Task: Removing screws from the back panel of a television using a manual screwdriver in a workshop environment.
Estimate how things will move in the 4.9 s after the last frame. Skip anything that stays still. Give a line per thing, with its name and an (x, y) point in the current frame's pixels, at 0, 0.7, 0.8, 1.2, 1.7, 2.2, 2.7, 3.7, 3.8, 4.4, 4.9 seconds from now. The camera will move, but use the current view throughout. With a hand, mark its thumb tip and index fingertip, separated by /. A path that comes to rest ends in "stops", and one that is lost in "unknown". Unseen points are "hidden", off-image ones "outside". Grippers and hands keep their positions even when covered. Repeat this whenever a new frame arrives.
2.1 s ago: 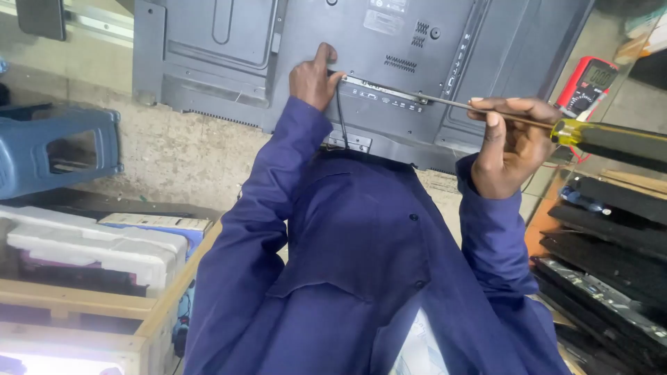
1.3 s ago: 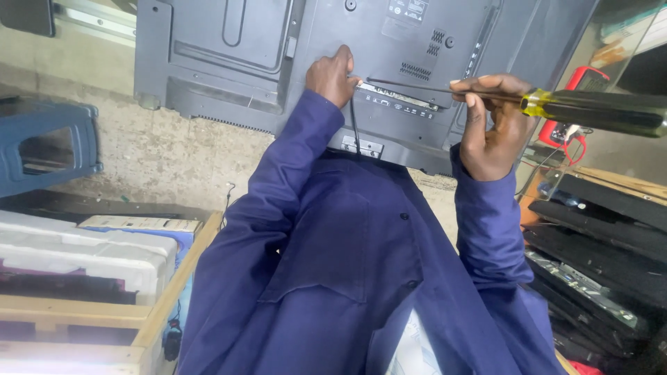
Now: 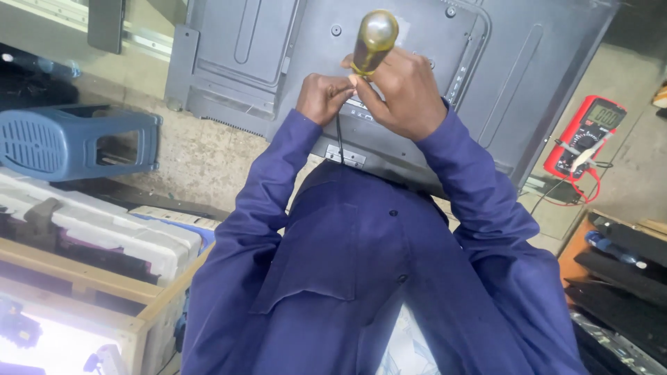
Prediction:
long screwdriver with yellow and black handle: (370, 54) (347, 66) (333, 67) (330, 62) (342, 59) (341, 54) (371, 81) (387, 73) (408, 76) (411, 129) (411, 137)
left hand: (356, 88)/(349, 99) (350, 92)/(362, 91) (351, 86)/(360, 88) (326, 80)/(331, 85) (336, 56)/(341, 62) (342, 63)/(346, 70) (342, 62)/(345, 70) (330, 46)/(336, 53) (314, 40)/(325, 41) (299, 48)/(334, 43) (305, 65)/(332, 60)
right hand: (353, 75)/(346, 62) (391, 94)/(331, 21) (347, 94)/(323, 51) (366, 79)/(322, 84) (399, 113)/(365, 80) (364, 110)/(391, 58) (413, 126)/(444, 72) (354, 59)/(352, 61) (381, 65)/(382, 68) (428, 132)/(435, 139) (428, 141)/(437, 149)

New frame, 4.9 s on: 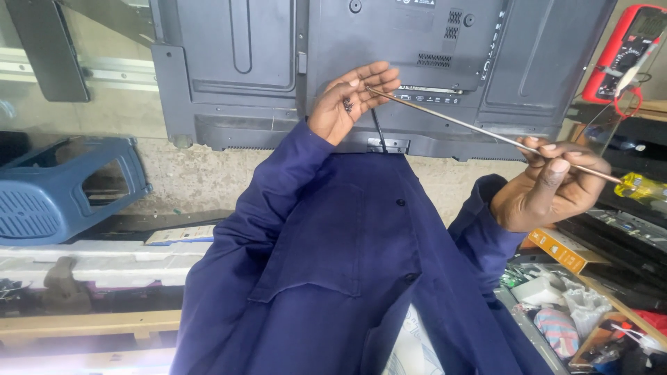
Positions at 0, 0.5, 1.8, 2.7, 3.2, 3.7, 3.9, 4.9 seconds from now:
long screwdriver with yellow and black handle: (532, 151) (545, 161) (593, 201) (617, 201) (614, 198) (607, 193) (623, 193) (621, 197)
left hand: (361, 82)/(386, 66) (371, 87)/(378, 83) (371, 93)/(375, 112) (366, 91)/(364, 109) (370, 90)/(366, 108) (378, 97)/(374, 114) (378, 96)/(374, 113) (373, 95)/(369, 112)
right hand: (564, 158)/(569, 161) (574, 169)/(578, 172) (592, 193)/(597, 196) (605, 183)/(602, 186) (588, 168)/(575, 169) (580, 160)/(587, 180) (595, 168)/(656, 163) outside/(666, 222)

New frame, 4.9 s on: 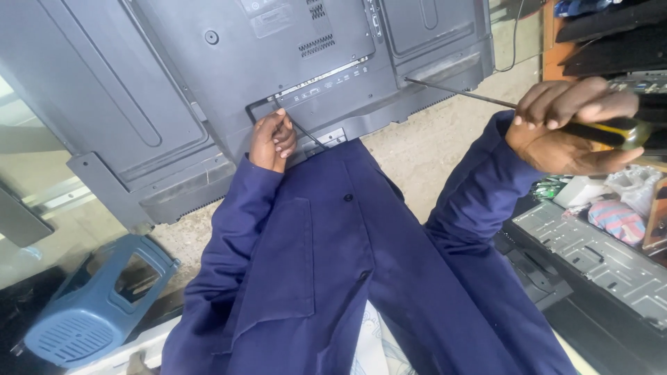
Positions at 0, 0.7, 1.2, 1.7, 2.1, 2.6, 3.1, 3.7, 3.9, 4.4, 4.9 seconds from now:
long screwdriver with yellow and black handle: (532, 110) (534, 114) (537, 114) (533, 110) (532, 107) (525, 113) (501, 97) (452, 133) (444, 129) (436, 125) (438, 115)
left hand: (283, 111)/(287, 129) (283, 112)/(288, 129) (283, 113)/(288, 129) (284, 113)/(289, 129) (285, 113)/(290, 130) (284, 119)/(296, 110) (294, 138)/(300, 87) (297, 142)/(299, 87) (295, 145)/(298, 89) (294, 123)/(299, 111) (289, 116)/(294, 111)
right hand: (639, 154)/(582, 118) (627, 118)/(639, 119) (620, 120)/(651, 102) (632, 146)/(630, 101) (618, 123)/(631, 106) (625, 132)/(608, 102) (507, 95)/(506, 88) (473, 131)/(488, 132) (463, 126)/(477, 127) (469, 124)/(484, 125) (463, 109)/(477, 111)

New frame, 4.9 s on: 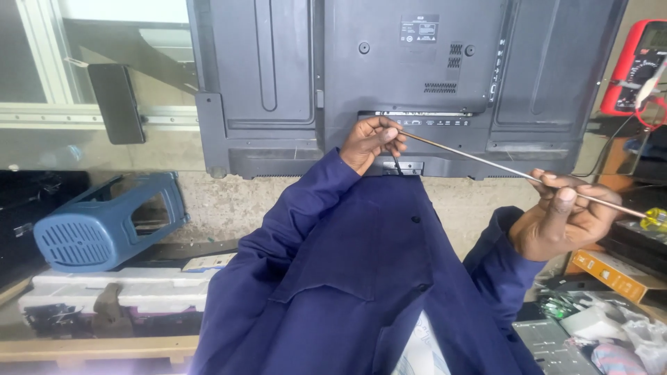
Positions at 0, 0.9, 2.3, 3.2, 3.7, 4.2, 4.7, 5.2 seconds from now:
long screwdriver with yellow and black handle: (542, 182) outside outside outside outside outside outside outside
left hand: (395, 133)/(400, 131) (423, 77)/(400, 98) (426, 84)/(407, 107) (424, 81)/(403, 100) stops
right hand: (570, 186)/(581, 193) outside outside outside outside outside outside outside

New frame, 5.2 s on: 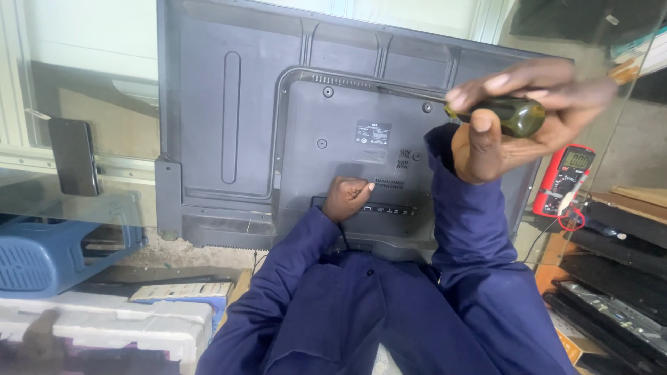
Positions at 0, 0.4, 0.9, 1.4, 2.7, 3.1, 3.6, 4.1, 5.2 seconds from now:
long screwdriver with yellow and black handle: (464, 108) (469, 109) (467, 110) (483, 106) (482, 116) (476, 126) (455, 119) (470, 121) (513, 186)
right hand: (487, 114)/(546, 103) (504, 106)/(559, 106) (479, 126)/(532, 97) (556, 109)/(558, 100) (480, 145)/(560, 106) (512, 160)/(509, 122) (491, 156)/(495, 118) (530, 155)/(517, 107) (576, 195)/(561, 214)

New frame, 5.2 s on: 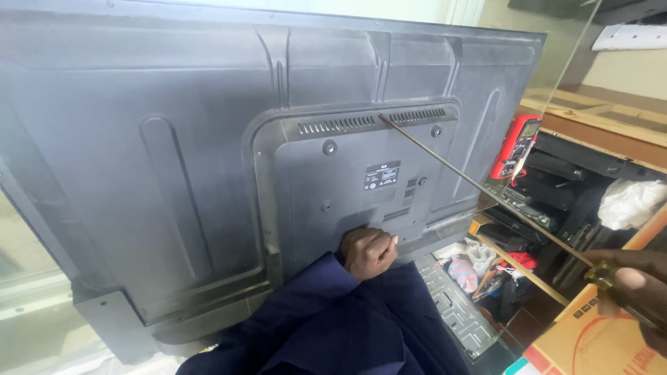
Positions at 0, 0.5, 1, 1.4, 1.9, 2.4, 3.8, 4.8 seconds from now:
long screwdriver with yellow and black handle: (537, 227) (534, 215) (532, 203) (534, 214) (534, 208) hidden (532, 203) (549, 189)

